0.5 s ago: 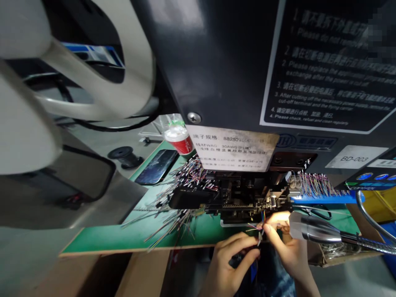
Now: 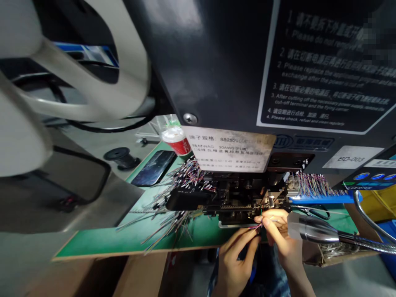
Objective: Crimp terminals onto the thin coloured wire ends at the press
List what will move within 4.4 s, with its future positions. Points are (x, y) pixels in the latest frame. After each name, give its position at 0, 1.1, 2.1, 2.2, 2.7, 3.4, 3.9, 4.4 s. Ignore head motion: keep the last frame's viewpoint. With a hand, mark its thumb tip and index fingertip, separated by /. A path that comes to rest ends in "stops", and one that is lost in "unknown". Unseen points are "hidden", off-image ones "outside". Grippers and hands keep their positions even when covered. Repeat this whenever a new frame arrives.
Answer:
right hand: (263, 217)/(261, 216) (262, 217)/(259, 216) (265, 215)/(260, 214) (265, 215)/(259, 214) (264, 225)/(259, 229) (265, 217)/(260, 217) (263, 216)/(260, 215) (264, 225)/(261, 220)

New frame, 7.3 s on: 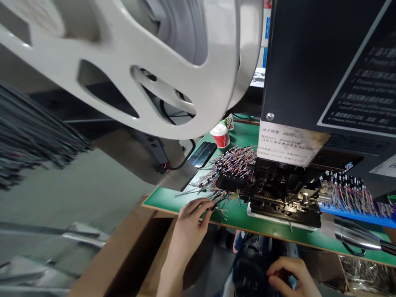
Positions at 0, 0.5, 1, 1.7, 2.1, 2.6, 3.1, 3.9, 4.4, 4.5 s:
short cable with thin coloured wires: (213, 207) (259, 240) (300, 247) (292, 236) (297, 243) (291, 242) (286, 239) (281, 248) (288, 240) (289, 240)
left hand: (208, 206)/(215, 205) (246, 235)/(253, 239) (286, 257)/(285, 234) (282, 229)/(289, 235) (290, 236)/(288, 241) (293, 238)/(287, 243) (284, 227)/(276, 233) (278, 248)/(272, 257) (285, 236)/(283, 252) (287, 237)/(284, 252)

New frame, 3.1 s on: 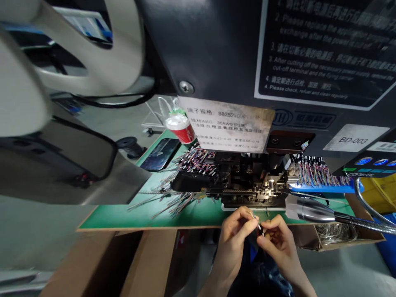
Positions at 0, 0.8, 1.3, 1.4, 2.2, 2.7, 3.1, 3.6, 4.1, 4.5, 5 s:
short cable with thin coloured wires: (260, 230) (257, 240) (262, 232) (263, 231) (261, 223) (263, 216) (263, 216) (264, 213) (264, 212) (263, 212) (262, 219)
left hand: (257, 220)/(250, 227) (254, 241)/(248, 251) (257, 229)/(257, 245) (258, 231)/(258, 244) (266, 240)/(267, 233) (267, 234)/(268, 229) (264, 227)/(269, 222) (264, 221)/(270, 217) (263, 221)/(269, 217) (262, 222)/(268, 217) (262, 240)/(263, 240)
right hand: (258, 239)/(261, 231) (262, 245)/(259, 252) (260, 242)/(263, 236) (261, 242)/(264, 236) (264, 229)/(264, 224) (266, 211)/(265, 208) (265, 208)/(262, 205) (266, 205)/(263, 203) (264, 204)/(260, 202) (264, 203)/(259, 202) (265, 214)/(265, 203)

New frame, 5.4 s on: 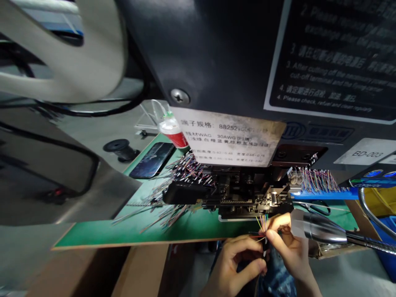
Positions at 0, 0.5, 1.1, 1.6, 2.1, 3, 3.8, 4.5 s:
short cable with thin coloured wires: (264, 235) (264, 225) (263, 224) (261, 230) (264, 223) (265, 237) (263, 258) (266, 266)
left hand: (264, 263)/(265, 260) (265, 240)/(270, 237) (263, 238)/(268, 237) (263, 252)/(264, 255) (263, 236)/(269, 233) (259, 244)/(270, 241) (257, 260)/(269, 254) (260, 270)/(267, 272)
right hand: (267, 229)/(264, 237) (266, 215)/(263, 214) (264, 213)/(260, 214) (264, 223)/(262, 225) (266, 213)/(260, 208) (269, 239)/(265, 236) (277, 253)/(267, 251) (281, 260)/(262, 252)

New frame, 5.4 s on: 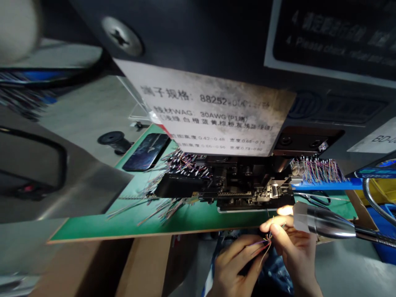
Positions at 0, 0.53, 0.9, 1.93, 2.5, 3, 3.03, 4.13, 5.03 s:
short cable with thin coloured wires: (269, 239) (266, 240) (266, 233) (263, 213) (262, 220) (264, 214) (264, 214) (262, 220) (263, 213)
left hand: (259, 251)/(269, 247) (260, 254)/(265, 247) (260, 254)/(258, 250) (259, 223)/(267, 219) (259, 236)/(264, 238) (259, 224)/(266, 224) (259, 223)/(266, 224) (259, 233)/(263, 235) (257, 224)/(265, 223)
right hand: (271, 225)/(263, 227) (270, 233)/(263, 230) (269, 230)/(268, 229) (263, 205)/(259, 201) (263, 216)/(259, 219) (267, 205)/(261, 204) (267, 205)/(262, 204) (263, 213)/(261, 217) (264, 203)/(260, 203)

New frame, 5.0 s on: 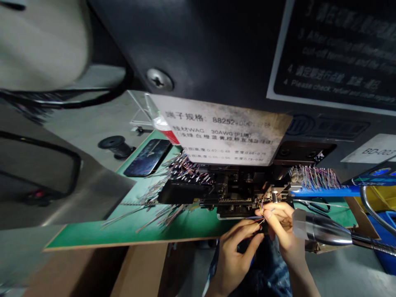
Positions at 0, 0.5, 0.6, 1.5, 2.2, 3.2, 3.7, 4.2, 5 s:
short cable with thin coloured wires: (263, 219) (262, 228) (262, 228) (263, 219) (263, 223) stops
left hand: (258, 231)/(265, 230) (258, 244)/(260, 243) (258, 241)/(261, 241) (258, 228)/(265, 228) (257, 233)/(263, 234) (256, 232)/(260, 232) stops
right hand: (265, 210)/(261, 210) (265, 221)/(263, 227) (266, 221)/(265, 224) (264, 210)/(261, 208) (266, 216)/(262, 217) (266, 215)/(261, 214) (266, 211)/(262, 212) (265, 210)/(263, 207) (265, 213)/(261, 212)

